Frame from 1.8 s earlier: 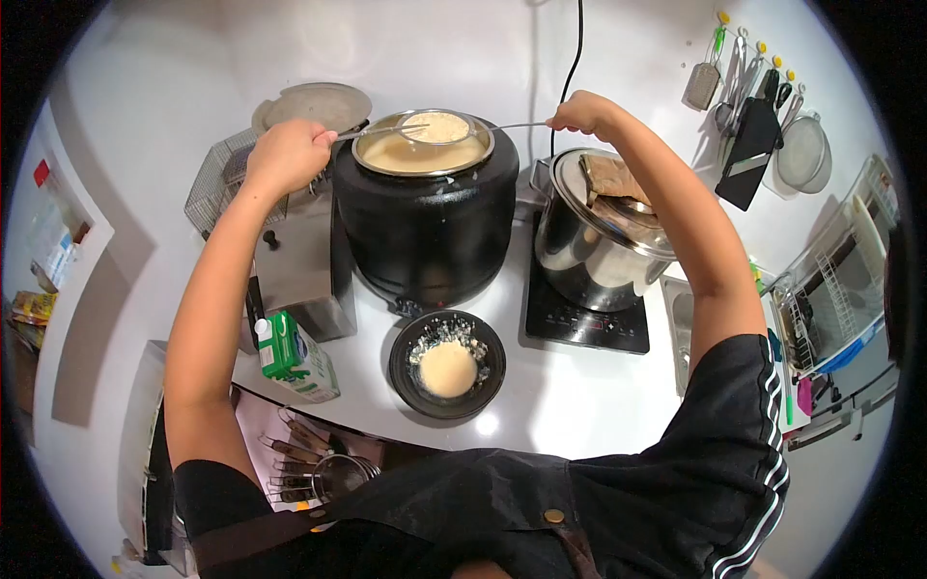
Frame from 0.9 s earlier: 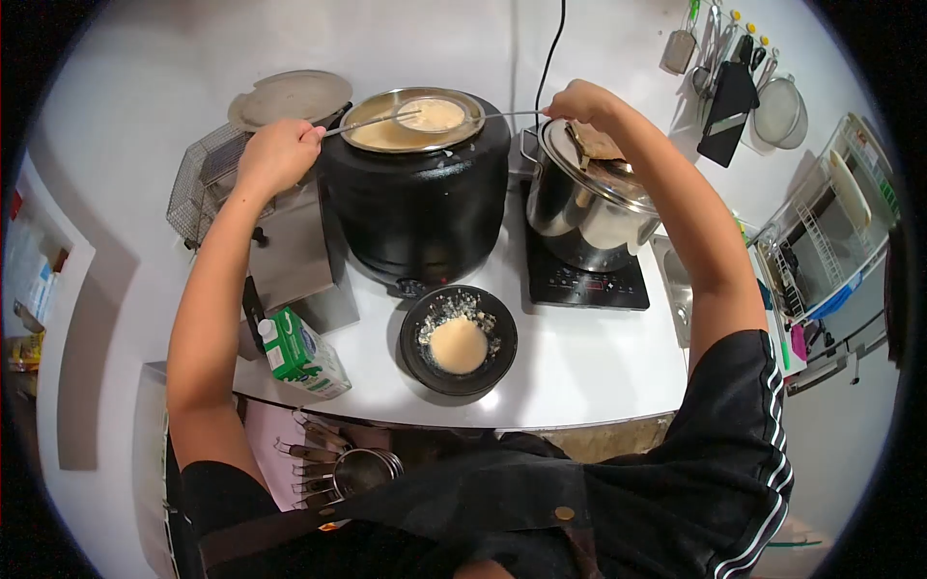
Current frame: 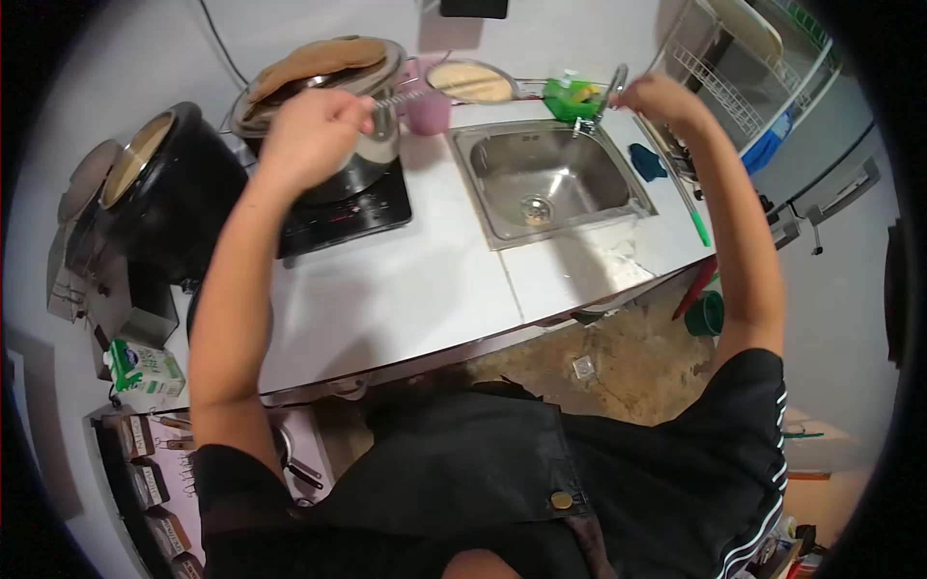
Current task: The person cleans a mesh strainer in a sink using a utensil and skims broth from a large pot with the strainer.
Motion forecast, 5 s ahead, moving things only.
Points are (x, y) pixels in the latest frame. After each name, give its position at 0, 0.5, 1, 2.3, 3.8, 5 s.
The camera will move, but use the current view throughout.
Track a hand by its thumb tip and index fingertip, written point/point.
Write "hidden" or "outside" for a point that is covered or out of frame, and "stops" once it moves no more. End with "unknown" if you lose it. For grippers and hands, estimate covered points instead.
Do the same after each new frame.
round metal mesh skimmer: (471, 81) (575, 156) (555, 179) (565, 189) outside (119, 166)
thin twisted metal stirring rod: (423, 91) (543, 191) (560, 189) (553, 192) (440, 204) (179, 314)
left hand: (369, 103)/(354, 131) (522, 193)/(513, 198) (540, 197)/(532, 204) (525, 209)/(524, 205) (407, 251)/(412, 254) (176, 368)/(189, 377)
right hand: (611, 96)/(623, 105) (621, 213)/(622, 208) (599, 230)/(601, 219) (586, 228)/(582, 220) (522, 153)/(517, 128) (116, 144)/(120, 142)

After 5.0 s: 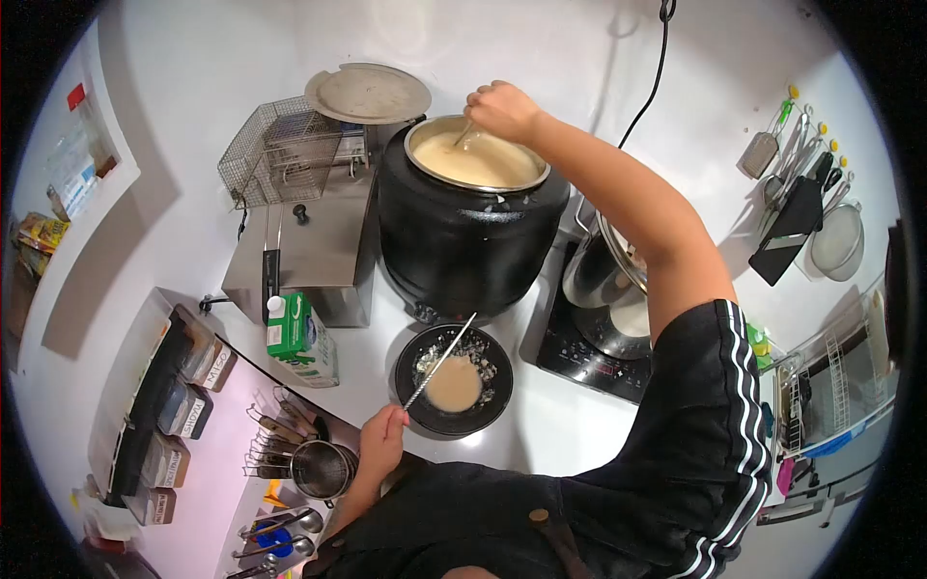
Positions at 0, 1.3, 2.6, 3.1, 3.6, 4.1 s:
round metal mesh skimmer: (463, 140) (494, 170) (449, 158) (458, 159) (482, 158) (475, 151)
thin twisted metal stirring rod: (440, 360) (416, 368) (428, 365) (425, 363) (410, 332) (435, 164)
left hand: (399, 409)/(403, 424) (385, 422)/(390, 436) (393, 420)/(398, 434) (388, 419)/(392, 433) (361, 402)/(365, 413) (379, 167)/(369, 178)
right hand: (481, 118)/(484, 119) (504, 151)/(510, 152) (568, 144)/(566, 158) (576, 147)/(576, 159) (600, 153)/(601, 162) (600, 149)/(599, 157)

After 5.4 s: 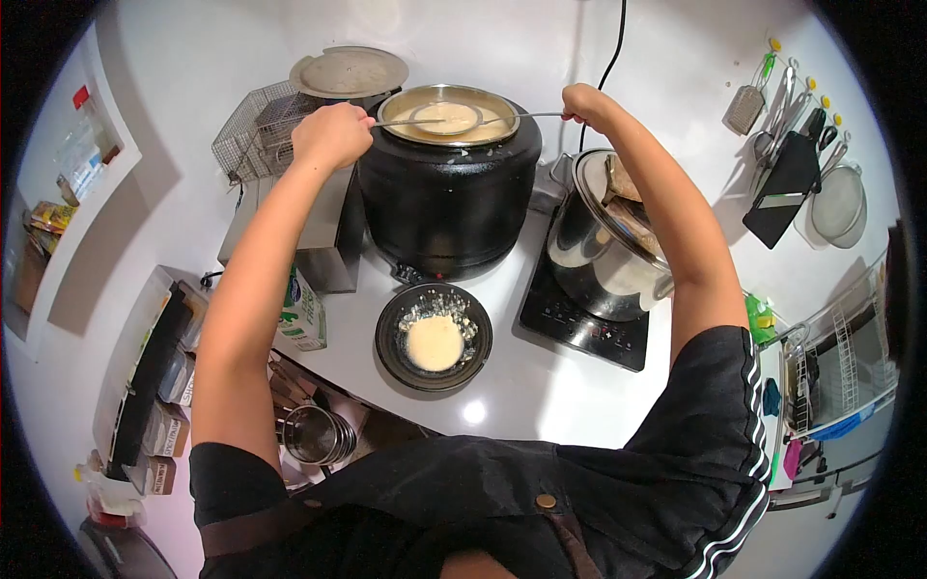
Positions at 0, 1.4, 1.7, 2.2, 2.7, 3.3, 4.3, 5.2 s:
thin twisted metal stirring rod: (404, 122) (404, 121) (409, 123) (408, 114) (422, 118) (412, 124) (414, 127) (410, 110)
left hand: (367, 120)/(359, 127) (366, 121)/(358, 124) (371, 118)/(362, 124) (377, 117)/(370, 120) (386, 118)/(379, 121) (370, 121)/(360, 133) (370, 126)/(361, 134) (370, 105)/(361, 116)

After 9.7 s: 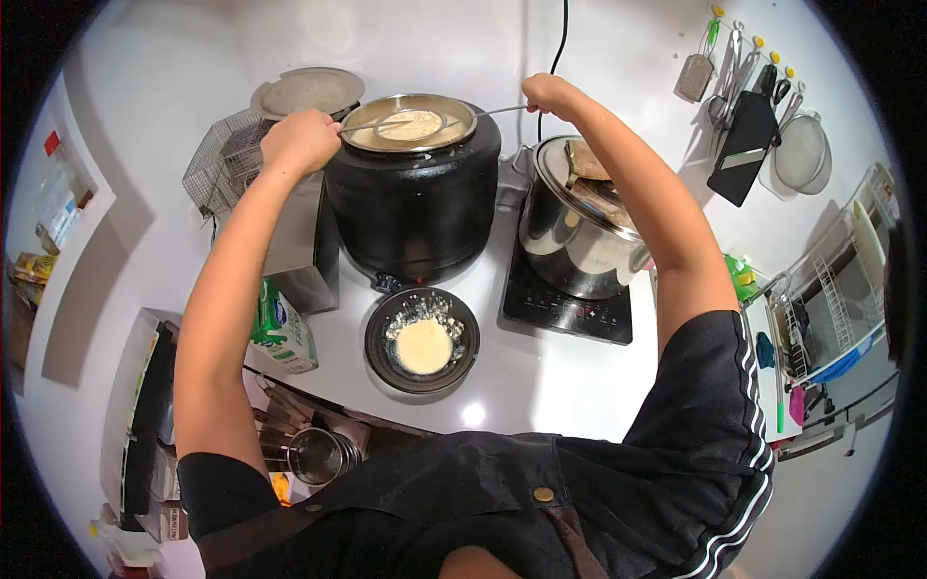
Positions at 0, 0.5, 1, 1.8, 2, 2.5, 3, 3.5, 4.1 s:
round metal mesh skimmer: (410, 126) (420, 108) (426, 112) (427, 113) (499, 118) (734, 316) (730, 370) (712, 359) (751, 316)
thin twisted metal stirring rod: (374, 126) (380, 112) (368, 122) (384, 124) (471, 131) (733, 330) (716, 352) stops
left hand: (338, 129)/(329, 140) (327, 120)/(318, 141) (319, 134)/(307, 149) (334, 133)/(323, 152) (422, 130)/(397, 154) (710, 332)/(700, 339) (700, 360)/(694, 362) (699, 362)/(691, 362) (692, 364)/(689, 361)
right hand: (527, 94)/(530, 111) (541, 91)/(538, 106) (554, 105)/(552, 122) (559, 104)/(557, 121) (637, 131)/(631, 146) (779, 361)/(779, 368) (739, 395)/(741, 393) (727, 401)/(728, 393) (753, 379)/(754, 366)

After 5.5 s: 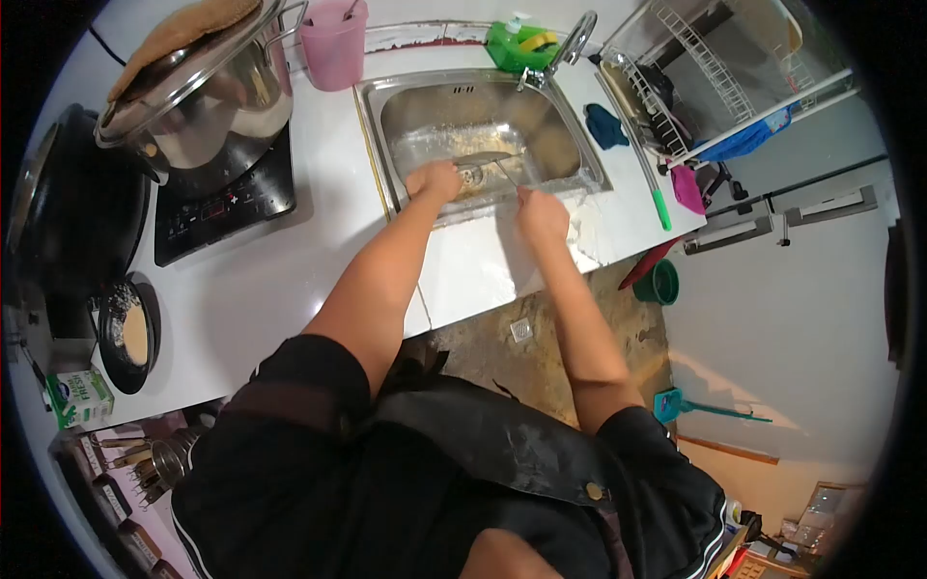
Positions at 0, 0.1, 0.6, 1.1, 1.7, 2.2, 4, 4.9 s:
round metal mesh skimmer: (482, 158) (501, 159) (477, 155) (480, 150) (522, 81) hidden hidden (42, 175)
thin twisted metal stirring rod: (488, 162) (492, 162) (491, 158) (491, 156) (451, 165) (136, 321) (77, 369) (78, 370)
left hand: (450, 171)/(449, 171) (451, 174)/(451, 174) (454, 175)/(449, 173) (455, 170)/(454, 169) (404, 184)/(406, 182) (143, 385)/(156, 389) (89, 427)/(101, 432) (90, 427)/(101, 431)
right hand: (526, 203)/(522, 197) (531, 196)/(527, 192) (522, 202)/(519, 199) (526, 205)/(523, 195) (546, 222)/(534, 202) (107, 212)/(98, 166) unknown

